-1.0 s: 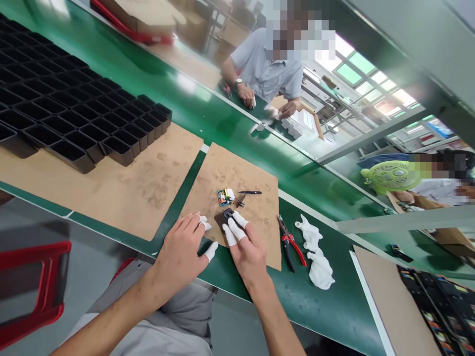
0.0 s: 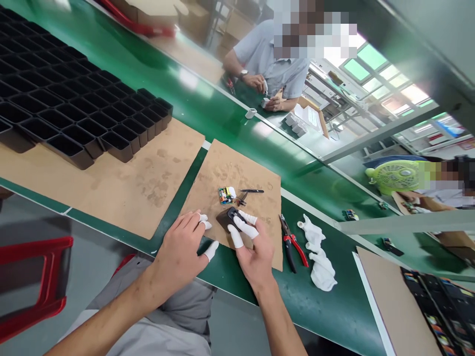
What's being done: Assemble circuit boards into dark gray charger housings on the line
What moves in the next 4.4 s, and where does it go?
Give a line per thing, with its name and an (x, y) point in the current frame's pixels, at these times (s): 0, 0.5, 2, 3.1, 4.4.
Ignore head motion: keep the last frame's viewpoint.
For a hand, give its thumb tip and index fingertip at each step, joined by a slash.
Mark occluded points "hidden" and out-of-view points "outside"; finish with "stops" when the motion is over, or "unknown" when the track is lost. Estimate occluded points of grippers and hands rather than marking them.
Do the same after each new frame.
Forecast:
dark gray assembled charger: (229, 219) (237, 218) (283, 237) (346, 254) (352, 144)
left hand: (205, 239)/(209, 230) (207, 239)/(209, 231) (203, 240)/(207, 232) (205, 250)/(218, 232) unknown
right hand: (234, 228)/(232, 216) (236, 227)/(235, 217) (269, 231)/(258, 222) (296, 239)/(288, 232) (268, 158)/(276, 143)

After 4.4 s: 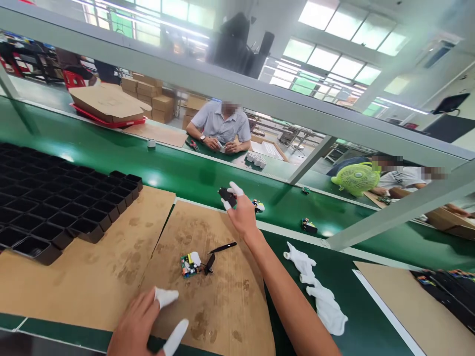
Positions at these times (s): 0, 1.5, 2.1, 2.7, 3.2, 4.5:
dark gray assembled charger: (228, 197) (255, 209) (140, 173) stops
green circuit board with wired plug cover: (308, 225) (308, 225) (293, 216) (276, 205) (251, 264) (240, 295)
dark gray charger housing: hidden hidden hidden (98, 219) (185, 242) (216, 266)
right hand: (226, 200)/(227, 186) (253, 202)/(258, 199) unknown

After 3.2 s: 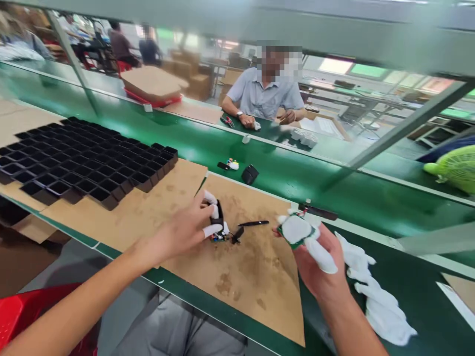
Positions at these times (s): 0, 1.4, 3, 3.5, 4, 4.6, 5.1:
green circuit board with wired plug cover: (297, 228) (273, 288) hidden hidden (260, 247) (266, 263) (270, 273)
dark gray charger housing: (217, 213) (247, 239) hidden hidden (240, 242) stops
left hand: (215, 223)/(211, 225) (247, 250)/(264, 225) unknown
right hand: (298, 237)/(289, 218) (257, 274)/(272, 228) unknown

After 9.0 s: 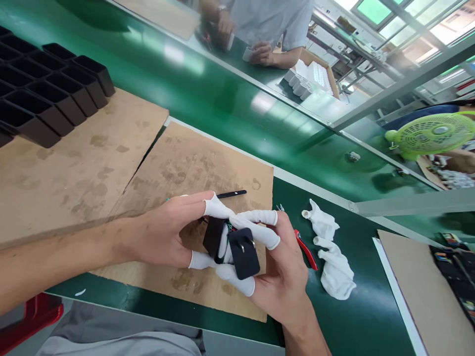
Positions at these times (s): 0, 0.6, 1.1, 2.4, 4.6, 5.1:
green circuit board with wired plug cover: (232, 247) (237, 246) (241, 263) (236, 254) hidden hidden
left hand: (217, 259)/(233, 226) (220, 262)/(237, 227) (210, 249)/(232, 227) (210, 255)/(231, 227) unknown
right hand: (214, 260)/(230, 223) (219, 263)/(233, 223) (219, 295)/(260, 242) (216, 281)/(249, 231) unknown

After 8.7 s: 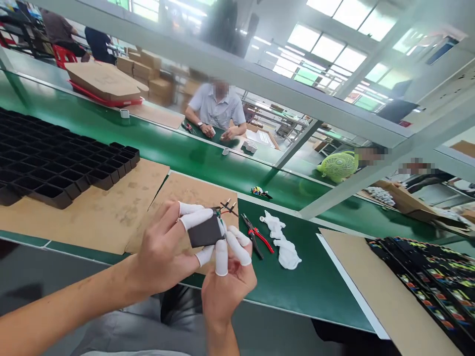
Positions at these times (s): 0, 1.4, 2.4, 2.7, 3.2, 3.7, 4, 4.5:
green circuit board with wired plug cover: (222, 223) (234, 218) (148, 211) (147, 210) (142, 214) (132, 214) (127, 219) (131, 224)
dark gray charger housing: (204, 230) (235, 244) (152, 227) (155, 226) (155, 230) (150, 231) (145, 237) (144, 241)
black tweezers: (225, 205) hidden (207, 210) (201, 221) (181, 240) (174, 239) (170, 250) (168, 255)
left hand: (206, 235)/(212, 215) (234, 264)/(227, 232) (158, 225)/(153, 221) (160, 227)/(152, 221) (164, 237)/(150, 221) (158, 239)/(142, 221) (152, 244)/(138, 223) (149, 248)/(142, 225)
right hand: (218, 241)/(223, 235) (234, 245)/(223, 239) (211, 209)/(208, 211) (201, 220)/(194, 213) (182, 237)/(174, 231) (176, 237)/(170, 252) (164, 243)/(157, 248) (159, 254)/(147, 252)

